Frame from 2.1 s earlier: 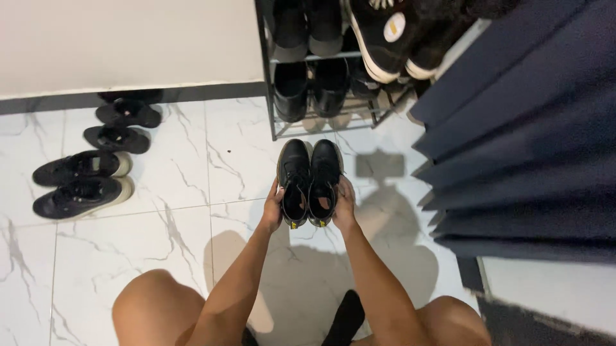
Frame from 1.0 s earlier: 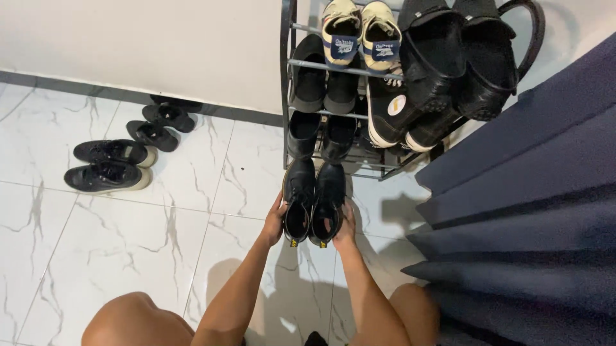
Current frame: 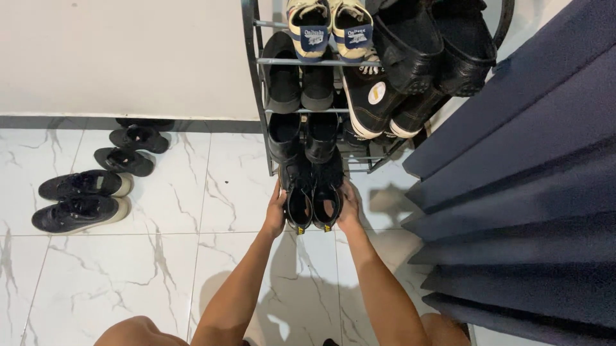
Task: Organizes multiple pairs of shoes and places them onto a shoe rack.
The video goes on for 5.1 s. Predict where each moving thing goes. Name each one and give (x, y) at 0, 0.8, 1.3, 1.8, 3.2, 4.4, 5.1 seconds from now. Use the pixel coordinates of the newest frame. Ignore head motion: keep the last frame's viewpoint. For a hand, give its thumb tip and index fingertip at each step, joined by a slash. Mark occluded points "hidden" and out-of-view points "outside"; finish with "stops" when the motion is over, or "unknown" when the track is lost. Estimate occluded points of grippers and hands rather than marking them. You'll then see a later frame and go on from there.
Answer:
black leather shoe with yellow heel tab: (297, 192) (337, 177) (337, 166) (336, 180) (329, 174) (327, 164) (334, 163)
black leather shoe with yellow heel tab: (327, 191) (372, 170) (366, 159) (370, 167) (360, 167) (359, 160) (367, 160)
left hand: (284, 191)/(281, 177) (317, 175)/(312, 162) (318, 168)/(317, 160) (314, 184)/(314, 177) (310, 164)/(308, 168) (304, 156)/(308, 161) (311, 155)/(309, 149)
right hand: (340, 186)/(338, 177) (366, 168)/(362, 158) (369, 164)/(365, 157) (371, 175)/(366, 168) (369, 164)/(363, 160) (366, 166)/(354, 167) (377, 166)/(366, 169)

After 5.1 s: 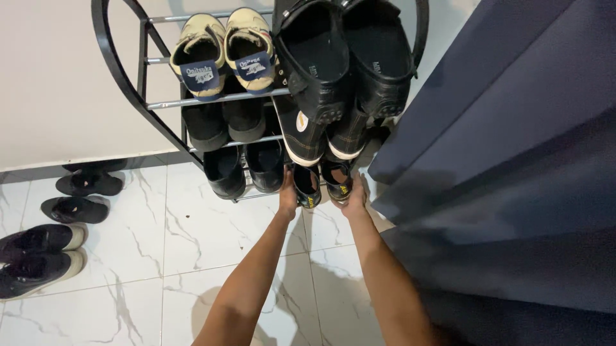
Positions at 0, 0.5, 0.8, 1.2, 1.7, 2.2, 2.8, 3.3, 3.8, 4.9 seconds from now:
black leather shoe with yellow heel tab: (306, 185) (308, 185) (314, 185) (310, 186) (311, 186) (316, 169) stops
black leather shoe with yellow heel tab: (337, 181) (337, 182) (337, 181) (336, 183) (336, 183) (335, 161) stops
left hand: (288, 171)/(286, 164) (296, 172)/(290, 166) (304, 170)/(294, 164) (297, 172)/(288, 166) (296, 173)/(292, 168) (308, 193)/(299, 180) (325, 207)/(320, 176) (320, 202)/(315, 172) (317, 203)/(313, 173) (254, 203)/(236, 169)
right hand: (358, 173)/(348, 176) (350, 176)/(343, 176) (349, 177)/(338, 178) (353, 176)/(341, 177) (351, 178)/(339, 177) (351, 188)/(353, 183) (324, 195)/(331, 170) (324, 192)/(334, 167) (323, 192)/(333, 166) (269, 194)/(269, 161)

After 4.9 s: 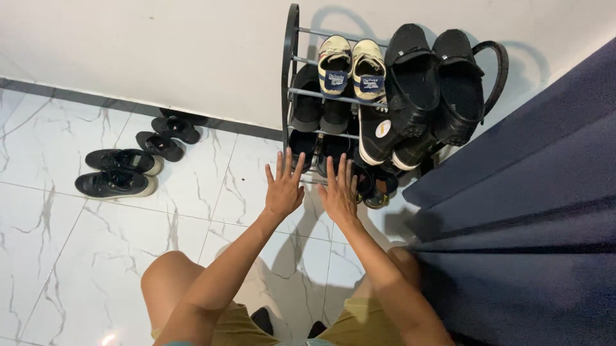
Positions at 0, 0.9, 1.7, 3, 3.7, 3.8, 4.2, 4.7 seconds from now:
left hand: (302, 189)/(301, 154) (304, 190)/(304, 156) (287, 204)/(284, 170) (209, 207)/(185, 180) (160, 204)/(139, 175) (154, 203)/(133, 174) (150, 197)/(129, 174) (157, 204)/(138, 186)
right hand: (318, 186)/(330, 158) (316, 188)/(328, 156) (307, 193)/(321, 161) (215, 197)/(215, 169) (161, 190)/(161, 162) (151, 186)/(151, 158) (142, 185)/(136, 161) (150, 191)/(140, 172)

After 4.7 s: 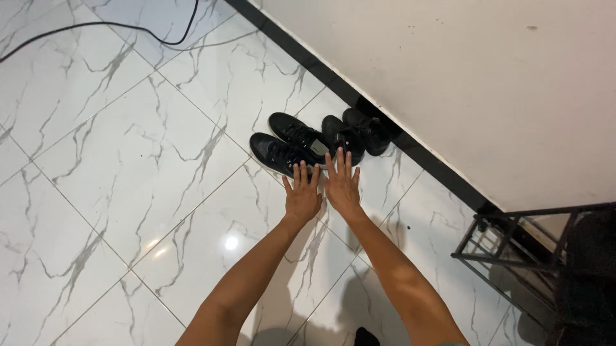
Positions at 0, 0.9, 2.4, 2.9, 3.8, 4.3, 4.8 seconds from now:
black sneaker with white sole: (299, 136) (304, 140) (396, 256) (396, 259) (380, 264) (380, 264) (412, 303)
black sneaker with white sole: (280, 156) (285, 156) (394, 256) (405, 272) (468, 326) stops
left hand: (320, 196)/(316, 165) (314, 191)/(307, 177) (346, 265)/(353, 259) (343, 268)/(344, 252) (365, 296)/(376, 267) (362, 296)/(378, 269) (394, 332)/(389, 282)
right hand: (324, 178)/(328, 153) (328, 171)/(324, 158) (364, 288)/(371, 280) (362, 290)/(371, 277) (370, 287)/(386, 263) (374, 292)/(386, 261) outside/(433, 308)

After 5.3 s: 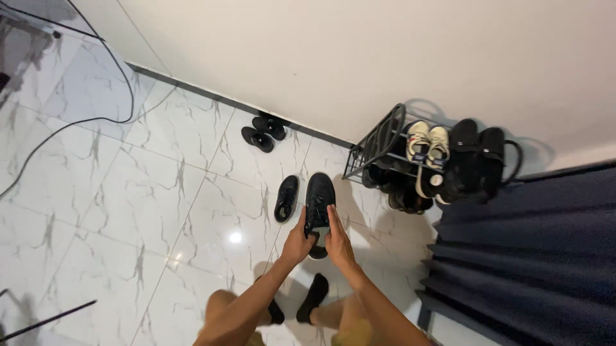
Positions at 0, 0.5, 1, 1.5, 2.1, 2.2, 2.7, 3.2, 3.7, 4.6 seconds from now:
black sneaker with white sole: (320, 211) (340, 214) (339, 223) (331, 248) (335, 257) (336, 255) (362, 215) (393, 234) (426, 266) (433, 279)
left hand: (312, 237)/(300, 205) (318, 250)/(313, 200) (305, 250)/(312, 203) (291, 252)/(319, 215) (295, 245)/(312, 235) (297, 244)/(314, 235) (325, 236)/(343, 191) (391, 269)/(374, 214) (406, 221)/(388, 173) (383, 222)/(378, 197)
right hand: (331, 233)/(330, 204) (344, 238)/(352, 191) (330, 251)/(355, 209) (371, 246)/(379, 208) (413, 233)/(416, 201) (414, 231)/(420, 198) (381, 236)/(400, 200) (413, 255)/(417, 213) (468, 275)/(443, 232) (481, 273)/(439, 241)

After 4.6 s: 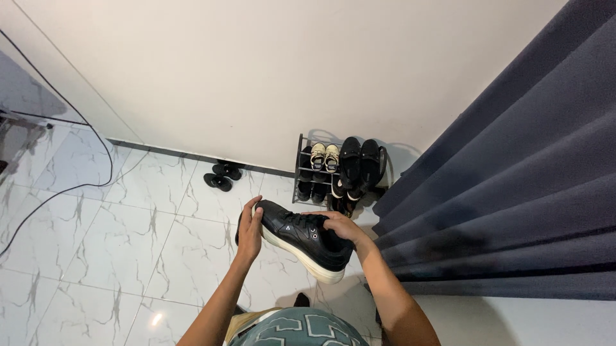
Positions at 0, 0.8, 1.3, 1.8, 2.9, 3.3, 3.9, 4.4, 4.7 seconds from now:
black sneaker with white sole: (303, 238) (310, 227) (311, 209) (302, 214) (294, 227) (296, 210) (300, 209) stops
left hand: (259, 208)/(262, 197) (300, 235)/(297, 200) (306, 228)/(294, 200) (291, 222)/(285, 197) (271, 215)/(275, 219) (279, 224)/(279, 200) (302, 235)/(289, 201) (301, 236)/(289, 206) (298, 236)/(286, 211)
right hand: (327, 229)/(304, 217) (329, 220)/(310, 210) (331, 215)/(323, 197) (317, 207)/(314, 199) (282, 249)/(283, 214) (312, 219)/(317, 203) (316, 229)/(315, 205) stops

